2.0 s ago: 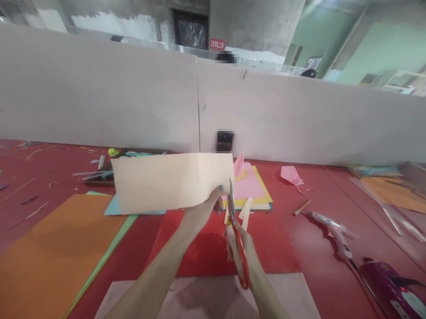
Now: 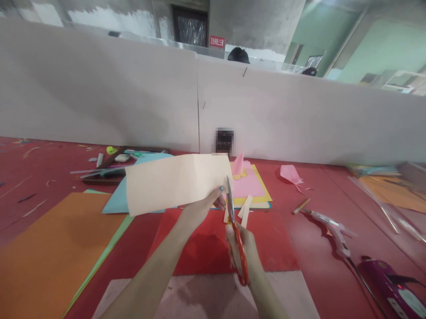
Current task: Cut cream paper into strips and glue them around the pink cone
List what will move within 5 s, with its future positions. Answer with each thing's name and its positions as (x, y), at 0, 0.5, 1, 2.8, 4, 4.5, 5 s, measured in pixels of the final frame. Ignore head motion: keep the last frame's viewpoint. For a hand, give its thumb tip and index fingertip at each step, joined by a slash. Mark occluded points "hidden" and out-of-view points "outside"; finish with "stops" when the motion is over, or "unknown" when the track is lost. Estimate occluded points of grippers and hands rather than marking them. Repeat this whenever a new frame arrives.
cream paper sheet: (180, 182) (176, 182) (185, 183) (193, 183) (200, 185) (198, 182) (202, 182)
red and yellow scissors: (233, 224) (233, 224) (238, 222) (245, 219) (249, 219) (248, 219) (253, 218)
left hand: (223, 188)/(223, 204) (220, 185)/(224, 204) (228, 190)/(232, 212) (235, 198)/(238, 223) (240, 203)/(241, 228) (239, 203)/(239, 228) (239, 205)/(234, 230)
right hand: (225, 225)/(232, 241) (225, 225)/(231, 241) (232, 221)/(229, 233) (240, 216)/(234, 233) (246, 215)/(237, 231) (244, 215)/(238, 234) (242, 215)/(241, 230)

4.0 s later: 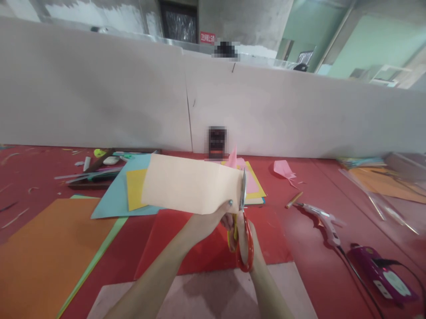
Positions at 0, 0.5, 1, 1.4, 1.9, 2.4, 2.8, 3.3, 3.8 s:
cream paper sheet: (191, 185) (189, 183) (193, 182) (201, 183) (132, 188) (157, 185) stops
red and yellow scissors: (242, 216) (241, 216) (246, 215) (252, 215) (230, 221) stops
left hand: (232, 201)/(233, 226) (231, 201)/(232, 226) (231, 203)/(227, 228) (229, 204)/(227, 223) (204, 181)/(207, 199) (214, 186)/(218, 201) stops
right hand: (239, 213)/(231, 229) (237, 213)/(232, 232) (235, 213)/(235, 227) (237, 212)/(240, 226) (221, 220)/(221, 232) (218, 220)/(221, 233) (220, 219)/(223, 235) (220, 220)/(226, 237) (217, 222)/(227, 236)

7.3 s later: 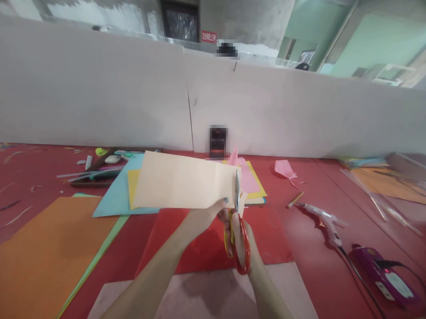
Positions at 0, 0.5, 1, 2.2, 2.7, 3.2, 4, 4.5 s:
cream paper sheet: (187, 182) (190, 182) (191, 182) (173, 175) (141, 184) (163, 180) (165, 180) (172, 178)
red and yellow scissors: hidden hidden (238, 216) hidden (225, 223) stops
left hand: (225, 199)/(229, 221) (229, 201)/(230, 224) (228, 201)/(230, 224) (217, 187)/(221, 197) (203, 179)/(208, 186) (213, 185)/(218, 192) (213, 187)/(218, 196) (212, 187)/(216, 200)

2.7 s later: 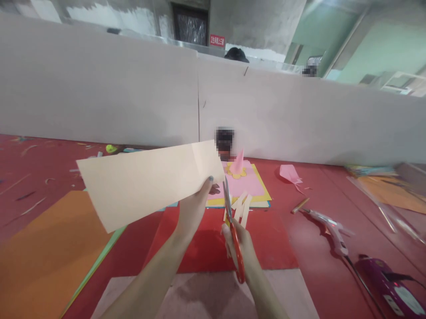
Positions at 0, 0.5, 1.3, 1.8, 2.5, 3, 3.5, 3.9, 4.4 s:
cream paper sheet: (153, 181) (173, 178) (175, 179) (181, 177) (191, 180) (191, 180) (204, 178) (200, 181) (203, 182)
red and yellow scissors: (231, 223) (233, 223) (232, 222) (231, 221) (239, 220) (238, 220) (239, 219) (240, 219) (243, 217)
left hand: (212, 179)/(215, 186) (221, 186)/(225, 192) (221, 188)/(225, 196) (220, 188)/(223, 200) (227, 195)/(229, 211) (226, 195)/(229, 211) (224, 189)/(227, 206) (229, 194)/(228, 212) (232, 196)/(230, 217)
right hand: (222, 224)/(220, 232) (222, 224)/(225, 234) (222, 225)/(228, 238) (226, 223)/(226, 237) (233, 217)/(231, 233) (232, 218)/(233, 234) unknown

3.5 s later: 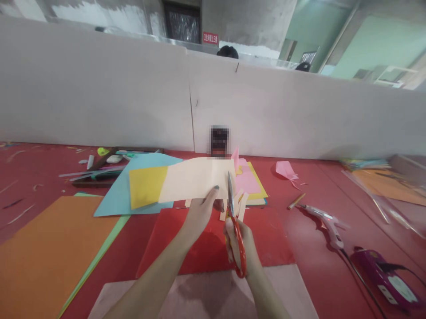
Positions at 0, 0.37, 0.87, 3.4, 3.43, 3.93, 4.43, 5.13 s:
cream paper sheet: (198, 179) (193, 182) (197, 183) (203, 181) (202, 181) (213, 181) (157, 174) (172, 174)
red and yellow scissors: (234, 219) (235, 218) (238, 216) (245, 214) (246, 214) (257, 212) (230, 222) (226, 224)
left hand: (218, 189)/(221, 206) (223, 194)/(223, 212) (227, 196)/(225, 217) (233, 202)/(229, 220) (233, 202)/(229, 220) (232, 202)/(229, 215) (204, 180)/(209, 195) (211, 185)/(216, 195)

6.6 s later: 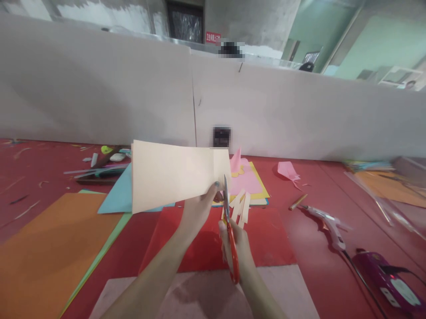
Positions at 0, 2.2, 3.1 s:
cream paper sheet: (179, 174) (196, 179) (203, 183)
red and yellow scissors: (229, 222) (238, 218) (242, 213)
left hand: (217, 185)/(219, 199) (227, 193)/(226, 211) (233, 199)/(231, 215)
right hand: (221, 222)/(222, 235) (232, 216)/(232, 233) (238, 213)/(233, 226)

